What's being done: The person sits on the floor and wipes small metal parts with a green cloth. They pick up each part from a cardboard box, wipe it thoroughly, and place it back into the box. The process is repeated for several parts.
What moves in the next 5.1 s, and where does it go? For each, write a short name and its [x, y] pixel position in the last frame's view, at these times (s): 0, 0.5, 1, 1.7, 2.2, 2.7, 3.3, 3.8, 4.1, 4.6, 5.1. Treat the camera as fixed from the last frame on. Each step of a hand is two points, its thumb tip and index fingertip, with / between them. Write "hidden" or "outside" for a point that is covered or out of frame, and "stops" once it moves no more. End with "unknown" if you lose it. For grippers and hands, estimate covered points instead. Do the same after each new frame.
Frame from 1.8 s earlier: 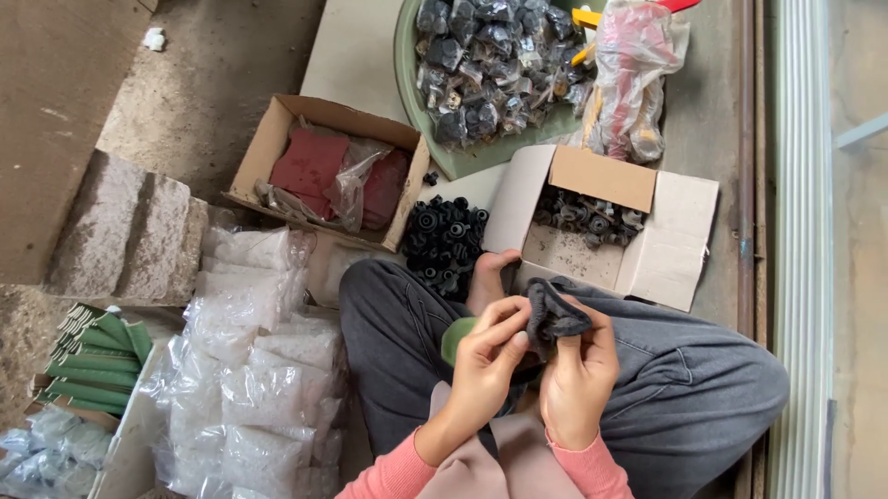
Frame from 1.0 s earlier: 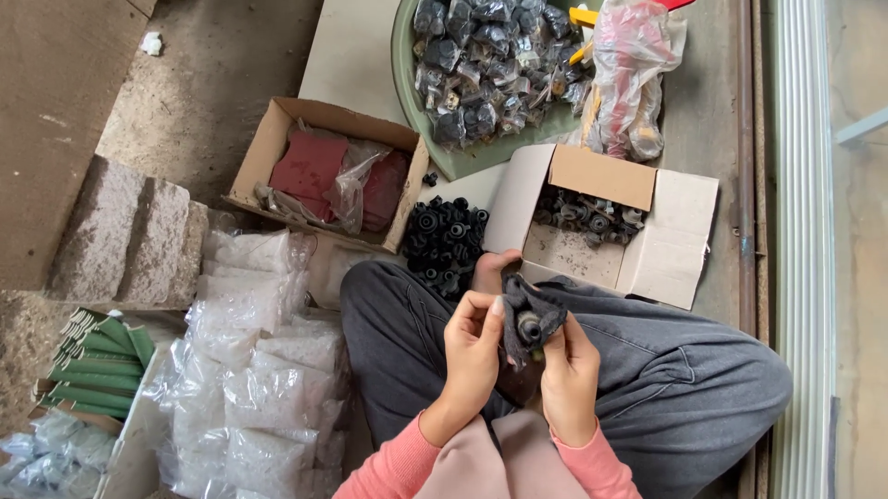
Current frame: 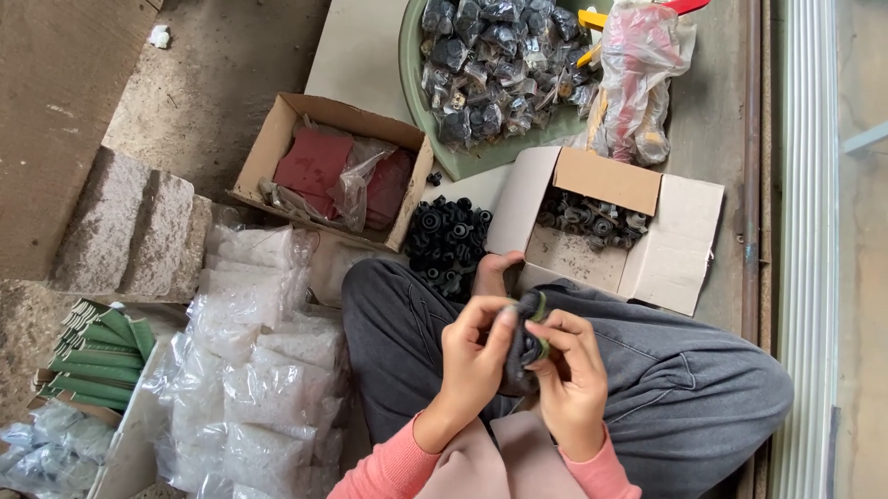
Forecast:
green and dark grey cloth: [523, 340] [520, 352] [523, 354] [514, 365] [535, 335] [523, 334] [551, 321] [536, 323] [526, 324] [528, 336] [546, 312]
small black round part: [531, 348] [535, 354] [543, 353] [533, 345] [530, 340] [511, 332] [510, 332] [509, 337] [506, 332] [516, 324] [499, 322]
left hand: [509, 312]/[514, 311] [508, 326]/[510, 331] [514, 334]/[519, 328] [508, 323]/[508, 342] [524, 360]/[530, 313] [514, 338]/[511, 319] [503, 344]/[507, 313] [521, 350]/[514, 319] [508, 345]/[508, 312] [503, 336]/[519, 329] [489, 333]/[492, 304]
right hand: [537, 356]/[532, 328] [532, 353]/[527, 324] [547, 356]/[548, 335] [540, 357]/[521, 353] [550, 349]/[552, 330] [532, 348]/[530, 326] [590, 322]/[586, 312] [535, 339]/[548, 337] [526, 338]/[528, 319] [527, 317]/[514, 327] [543, 345]/[570, 334]

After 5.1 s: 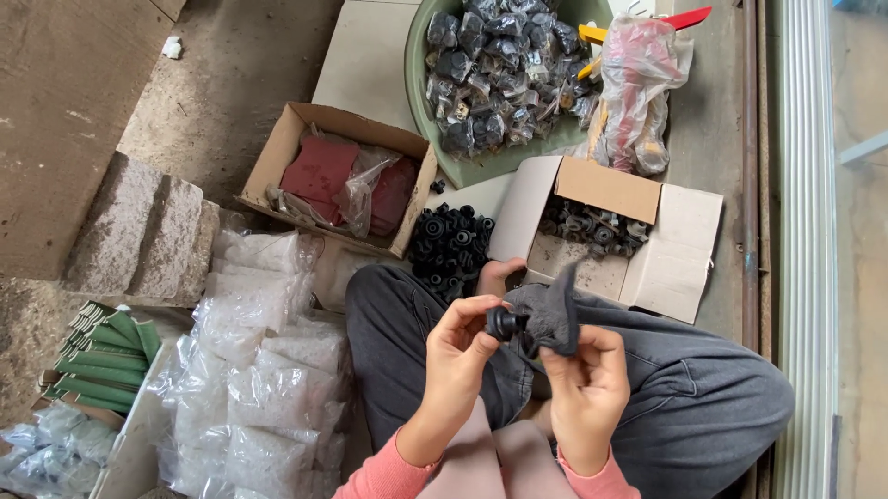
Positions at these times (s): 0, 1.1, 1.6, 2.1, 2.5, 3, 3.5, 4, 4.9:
green and dark grey cloth: [549, 316] [516, 327] [519, 343] [526, 330] [528, 352] [536, 376] [520, 365] [504, 362] [485, 314]
small black round part: [504, 324] [497, 342] [494, 342] [496, 346] [498, 363] [487, 347] [488, 366] [475, 308] hidden
left hand: [493, 334]/[497, 307] [503, 342]/[488, 332] [503, 345]/[486, 333] [497, 352]/[501, 328] [517, 364]/[512, 354] [469, 355]/[488, 324] [473, 374]/[493, 352] [460, 310]/[472, 290] [449, 263]/[447, 255]
right hand: [546, 349]/[573, 338] [536, 364]/[542, 352] [535, 371]/[543, 358] [532, 371]/[526, 362] [542, 333]/[541, 347] [584, 369]/[583, 356] [540, 359]/[537, 348] [523, 337]/[529, 314] [484, 271]/[476, 263]

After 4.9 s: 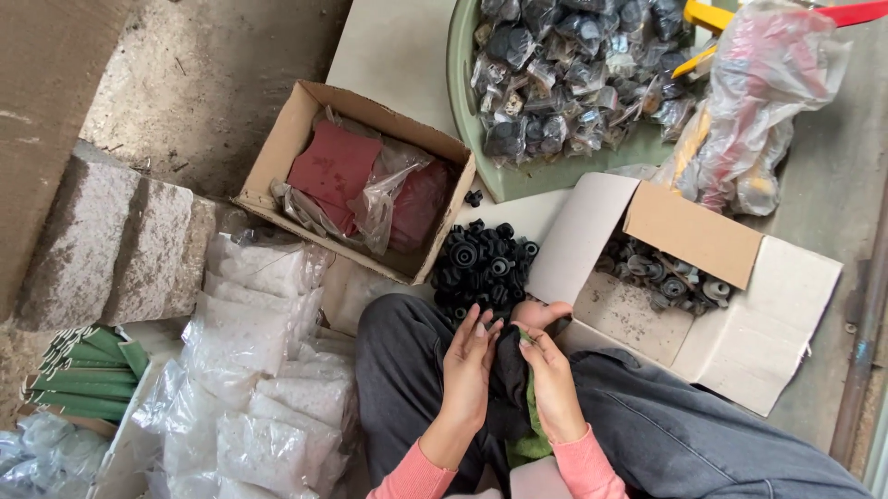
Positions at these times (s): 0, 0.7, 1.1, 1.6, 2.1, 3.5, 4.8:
green and dark grey cloth: [519, 395] [520, 379] [511, 368] [556, 442] [595, 457] outside outside
small grey winged part: hidden hidden hidden [649, 371] [538, 440] outside outside
left hand: [481, 328]/[477, 307] [708, 314]/[709, 301] [718, 299]/[715, 284] [641, 368]/[639, 356] [522, 440]/[538, 419] outside outside
right hand: [522, 341]/[512, 324] [553, 404]/[558, 402] [521, 409]/[528, 407] [590, 405]/[592, 358] [602, 455]/[609, 441] outside/[610, 490] outside/[597, 493]

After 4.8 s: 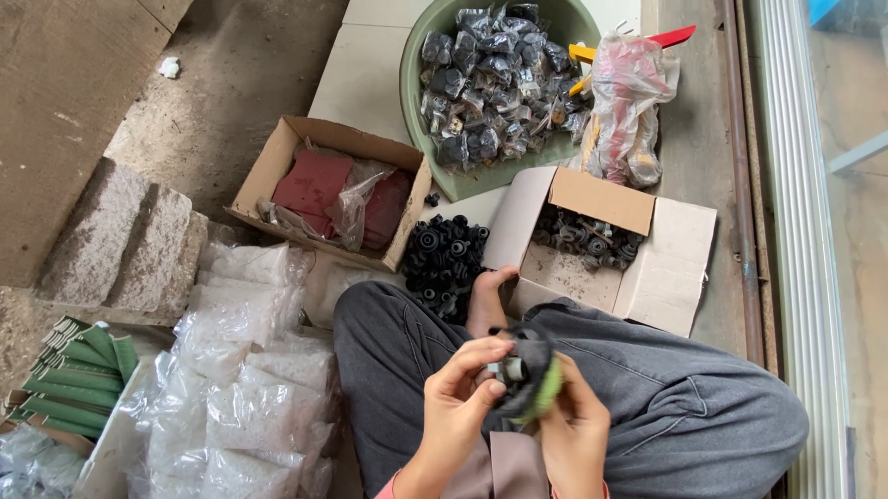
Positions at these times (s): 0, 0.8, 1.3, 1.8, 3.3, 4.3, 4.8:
green and dark grey cloth: [531, 374] [522, 368] [554, 354] [537, 353] [510, 372] [547, 355] [506, 371]
small grey winged part: [508, 370] [504, 367] [495, 354] [503, 362] [497, 351] [493, 340] [495, 344]
left hand: [503, 382]/[505, 357] [504, 374]/[504, 385] [478, 360]/[479, 355] [488, 368]/[484, 363] [480, 363]/[474, 365] [470, 334]/[474, 346] [482, 356]/[475, 360]
right hand: [534, 382]/[534, 359] [522, 372]/[524, 351] [560, 349]/[574, 338] [546, 364]/[544, 340] [540, 368]/[525, 356] [577, 331]/[583, 335] [518, 365]/[509, 345]

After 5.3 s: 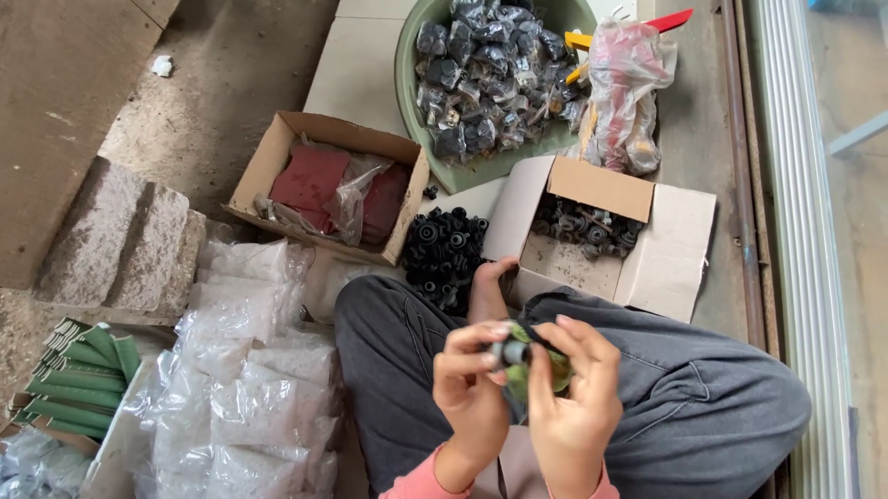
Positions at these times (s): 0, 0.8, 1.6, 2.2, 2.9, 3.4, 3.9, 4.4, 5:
green and dark grey cloth: [536, 363] [544, 344] [530, 342] [525, 345] [538, 343] [527, 350] stops
small grey winged part: [509, 353] [509, 338] [507, 339] [504, 336] [500, 340] [513, 336] [516, 337] [512, 333] [508, 332]
left hand: [496, 365]/[487, 365] [492, 332]/[492, 329] [518, 348]/[505, 317] [511, 343]/[498, 313] [513, 350]/[495, 326] [526, 346]/[514, 322] [525, 352]/[518, 322] [516, 343]/[512, 313] [509, 347]/[503, 315]
right hand: [537, 351]/[567, 325] [565, 339]/[561, 333] [544, 353]/[569, 354] [541, 353]/[566, 348] [551, 357]/[579, 334] [548, 341]/[558, 328] [549, 348]/[563, 347] [552, 349]/[573, 359] [534, 366]/[548, 369]

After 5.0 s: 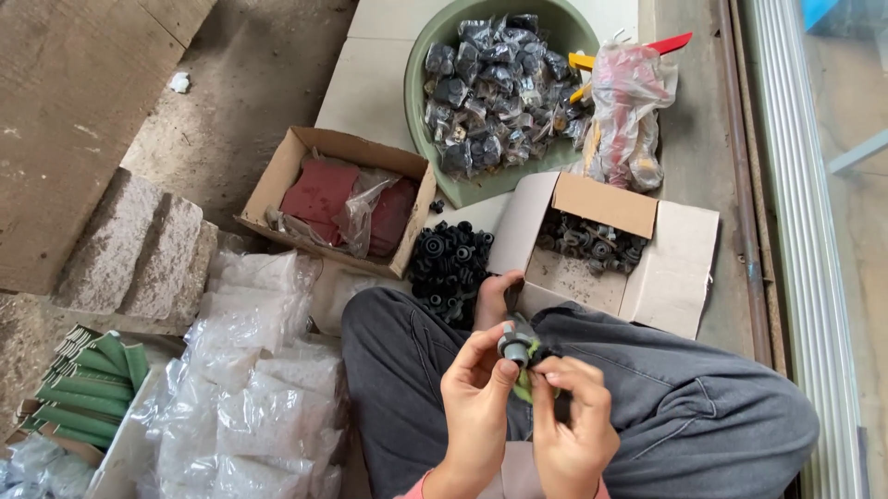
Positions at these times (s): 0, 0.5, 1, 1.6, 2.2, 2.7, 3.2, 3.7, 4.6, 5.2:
green and dark grey cloth: [534, 363] [543, 379] [513, 359] [532, 355] [519, 365] [518, 372] [517, 364] [521, 361] [520, 371] [513, 348]
left hand: [515, 359]/[509, 328] [490, 345]/[500, 320] [489, 347]/[502, 329] [525, 369]/[500, 340] [509, 362]/[499, 335] [506, 359]/[498, 330] [514, 370]/[504, 336] [504, 370]/[498, 340] [504, 370]/[499, 345] [502, 360]/[501, 334]
right hand: [540, 378]/[555, 381] [584, 374]/[606, 384] [515, 367]/[523, 362] [538, 353]/[549, 350] [534, 370]/[527, 361] [537, 381]/[533, 370] [543, 358]/[523, 354] [547, 372]/[536, 363] [547, 385]/[542, 368] [527, 363]/[522, 359]

